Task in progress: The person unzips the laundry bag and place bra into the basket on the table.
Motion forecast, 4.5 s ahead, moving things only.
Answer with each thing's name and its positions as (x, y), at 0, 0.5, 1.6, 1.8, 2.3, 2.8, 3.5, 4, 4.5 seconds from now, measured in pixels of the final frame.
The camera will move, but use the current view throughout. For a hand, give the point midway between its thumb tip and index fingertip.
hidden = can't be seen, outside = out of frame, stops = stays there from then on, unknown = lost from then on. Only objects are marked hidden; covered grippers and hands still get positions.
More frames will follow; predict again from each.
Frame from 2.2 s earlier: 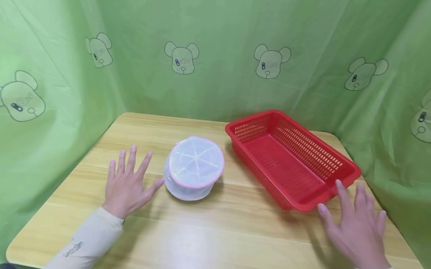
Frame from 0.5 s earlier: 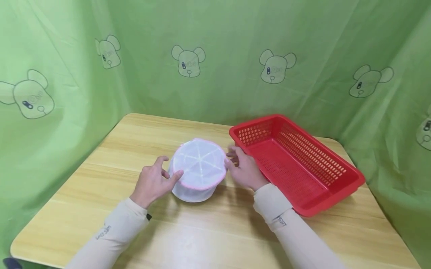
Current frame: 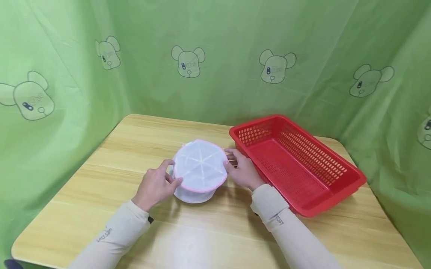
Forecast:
white mesh laundry bag with pink zipper: (199, 171) (200, 173) (197, 172) (199, 168) (200, 167) (204, 162) stops
left hand: (190, 171) (188, 176) (197, 218) (201, 205) (198, 185) (206, 172) (211, 165) (209, 165) (207, 165)
right hand: (234, 156) (234, 161) (234, 165) (234, 162) (235, 162) (227, 173) (224, 176) (224, 176) (228, 175)

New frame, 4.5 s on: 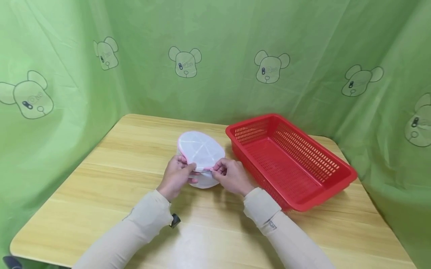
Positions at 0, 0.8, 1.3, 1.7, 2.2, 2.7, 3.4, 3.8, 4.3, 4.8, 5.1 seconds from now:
white mesh laundry bag with pink zipper: (201, 159) (202, 161) (201, 162) (201, 162) (201, 164) (200, 168) (201, 170) (202, 173) (202, 175) (201, 178) (200, 178)
left hand: (203, 162) (198, 161) (196, 164) (194, 164) (192, 165) (189, 166) (190, 171) (189, 173) (190, 177) (187, 170) (184, 165)
right hand: (224, 172) (229, 172) (232, 172) (233, 170) (235, 169) (238, 168) (241, 166) stops

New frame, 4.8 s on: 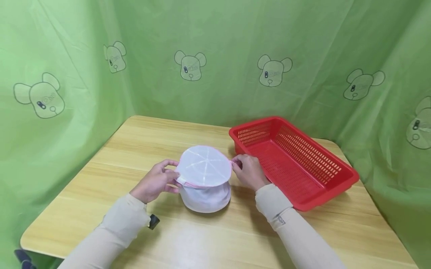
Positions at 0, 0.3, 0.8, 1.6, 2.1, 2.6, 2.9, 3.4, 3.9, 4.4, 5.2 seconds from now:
left hand: (191, 170) (189, 165) (188, 167) (199, 170) (203, 168) (202, 169) (201, 169) (201, 169) (200, 170) (198, 171) (199, 174)
right hand: (243, 162) (244, 164) (243, 170) (235, 179) (227, 183) (228, 184) (230, 184) (232, 182) (236, 181) (239, 178) (241, 176)

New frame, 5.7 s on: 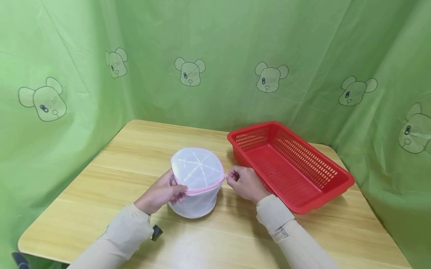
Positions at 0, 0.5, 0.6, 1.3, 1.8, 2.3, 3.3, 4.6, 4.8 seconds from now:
left hand: (198, 178) (198, 179) (198, 180) (196, 178) (192, 177) (189, 177) (199, 173) stops
right hand: (239, 178) (239, 177) (239, 177) (240, 177) (239, 179) (234, 182) (223, 187) stops

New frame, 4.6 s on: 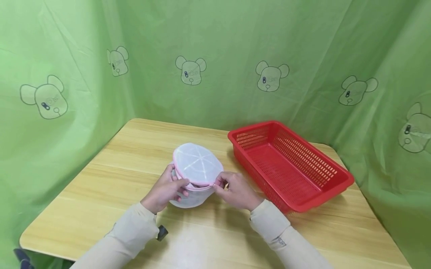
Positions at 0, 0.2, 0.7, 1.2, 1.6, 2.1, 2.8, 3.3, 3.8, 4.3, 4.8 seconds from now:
left hand: (197, 173) (197, 173) (197, 173) (197, 173) (197, 173) (196, 174) (193, 173) (192, 175) (191, 176) (188, 174) (183, 167)
right hand: (226, 187) (226, 187) (228, 186) (230, 186) (230, 185) (231, 186) (234, 183) (236, 182) (239, 180) (239, 179) (235, 182)

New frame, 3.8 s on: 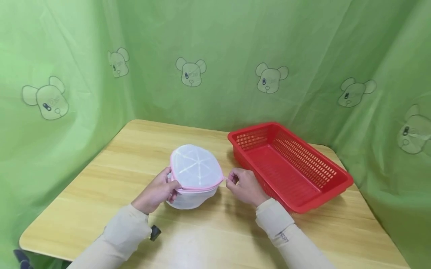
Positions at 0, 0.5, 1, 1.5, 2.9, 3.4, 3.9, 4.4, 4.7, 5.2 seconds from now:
left hand: (192, 177) (188, 175) (183, 167) (186, 169) (188, 170) (187, 170) (186, 170) (187, 171) (188, 172) (192, 174)
right hand: (239, 181) (239, 180) (235, 182) (224, 186) (225, 188) (229, 186) (234, 182) (238, 179) (238, 176) (222, 172)

